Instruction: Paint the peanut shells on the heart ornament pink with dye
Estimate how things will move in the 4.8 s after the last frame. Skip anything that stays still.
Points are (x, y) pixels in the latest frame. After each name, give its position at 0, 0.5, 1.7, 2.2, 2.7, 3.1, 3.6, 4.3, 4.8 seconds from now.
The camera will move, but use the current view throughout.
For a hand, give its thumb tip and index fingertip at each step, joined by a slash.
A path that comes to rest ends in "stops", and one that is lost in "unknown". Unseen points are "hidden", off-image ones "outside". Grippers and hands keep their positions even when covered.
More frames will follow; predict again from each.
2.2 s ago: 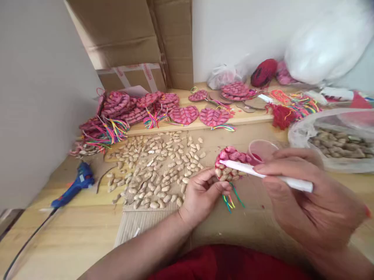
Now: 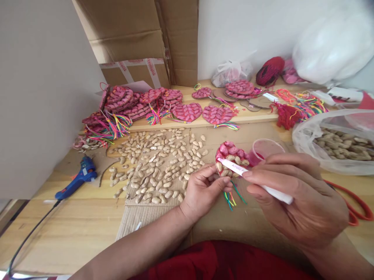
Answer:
white marker with pink tip: (255, 180) (256, 181) (255, 181) (255, 179) (260, 176) (258, 174) (255, 173) (258, 172) (254, 168)
right hand: (247, 184)/(249, 176) (247, 186)/(250, 178) (246, 186)/(248, 179) (249, 183)/(252, 176) (252, 180)/(254, 173) (250, 179)/(252, 171) (250, 177)/(252, 172) (250, 175)/(252, 170) (252, 174)/(253, 170)

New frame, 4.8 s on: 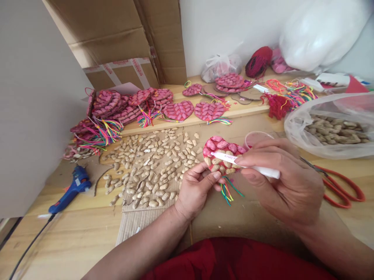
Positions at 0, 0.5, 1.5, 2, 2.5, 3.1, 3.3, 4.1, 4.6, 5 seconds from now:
white marker with pink tip: (245, 163) (250, 165) (250, 164) (246, 164) (249, 164) (244, 168) (240, 169) (243, 167) (239, 169) (240, 168)
right hand: (243, 170)/(243, 165) (246, 169)/(245, 163) (244, 168)/(244, 162) (242, 167)/(242, 162) (243, 166)/(243, 161) (237, 171)/(237, 166) stops

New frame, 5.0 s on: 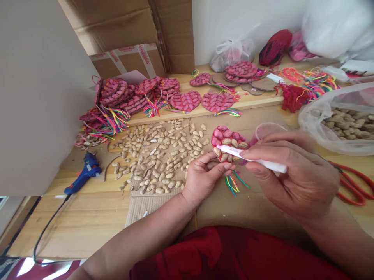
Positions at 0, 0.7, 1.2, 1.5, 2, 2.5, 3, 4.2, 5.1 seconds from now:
white marker with pink tip: (251, 158) (252, 158) (254, 155) (254, 154) (260, 150) (252, 154) (257, 151) stops
right hand: (246, 163)/(246, 156) (246, 162)/(246, 156) (250, 159)/(248, 151) (250, 158)/(250, 152) (255, 156)/(255, 145) (249, 159)/(249, 153) (255, 157)/(256, 150) (258, 159)/(253, 152) (256, 160)/(254, 153)

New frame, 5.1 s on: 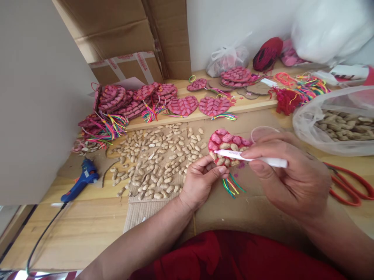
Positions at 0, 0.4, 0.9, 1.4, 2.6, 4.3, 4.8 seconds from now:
peanut shell heart ornament with tassel: (228, 149) (226, 148) (227, 148) (227, 148) (218, 148) (224, 152) (225, 152)
white marker with pink tip: (250, 157) (251, 156) (252, 157) (253, 158) (250, 147) (251, 150) (248, 149)
left hand: (228, 168)/(226, 160) (226, 168)/(224, 159) (227, 168)/(225, 159) (227, 168)/(224, 157) (224, 167)/(219, 150) (224, 168)/(222, 152) (222, 167)/(223, 153)
right hand: (250, 163)/(248, 156) (251, 161)/(247, 155) (252, 163)/(247, 154) (252, 164)/(247, 154) (226, 164)/(227, 154) (227, 167)/(229, 163) (226, 166)/(229, 166)

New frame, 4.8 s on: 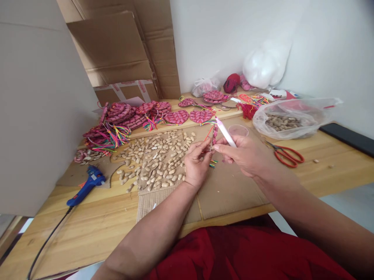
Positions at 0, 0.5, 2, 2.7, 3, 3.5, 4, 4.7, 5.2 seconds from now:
peanut shell heart ornament with tassel: (213, 138) (213, 138) (233, 152) (233, 163) (237, 166) (239, 166) (239, 162) (236, 159) (218, 146)
white marker with pink tip: (226, 133) (226, 134) (240, 134) (235, 147) (237, 150) (243, 147) (248, 147) (261, 146) (283, 127)
left hand: (213, 151)/(212, 139) (212, 151)/(211, 140) (230, 163)/(229, 159) (235, 172)/(233, 163) (241, 176)/(237, 167) (247, 178)/(240, 167) (248, 176)/(241, 167) (241, 171)/(234, 164) (214, 154)/(211, 152)
right hand: (215, 145)/(217, 147) (215, 145)/(218, 148) (236, 143)/(231, 142) (235, 152)/(227, 146) (237, 155)/(231, 150) (243, 154)/(240, 151) (246, 157)/(246, 157) (251, 164)/(252, 163) (273, 137)/(271, 139)

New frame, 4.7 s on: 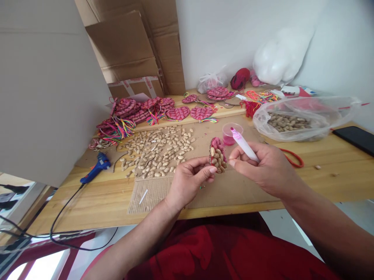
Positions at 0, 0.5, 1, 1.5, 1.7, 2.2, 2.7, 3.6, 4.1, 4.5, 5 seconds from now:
peanut shell heart ornament with tassel: (218, 156) (206, 143) (209, 142) (208, 140) stops
white marker with pink tip: (244, 145) (278, 127) (273, 116) (274, 107) (276, 105) (270, 108) (268, 111) (267, 112) (269, 113) (267, 113) (265, 118)
left hand: (218, 168)/(217, 161) (200, 150)/(199, 148) (207, 152)/(204, 149) (205, 152)/(202, 149) stops
right hand: (232, 162)/(234, 161) (266, 137)/(265, 139) (261, 133)/(269, 129) (264, 121)/(264, 124) (270, 118)/(276, 126) (267, 125)/(273, 127) (267, 128)/(269, 129) (265, 132)/(268, 129) (266, 130)/(270, 130) (265, 130)/(266, 131) (249, 132)/(252, 134)

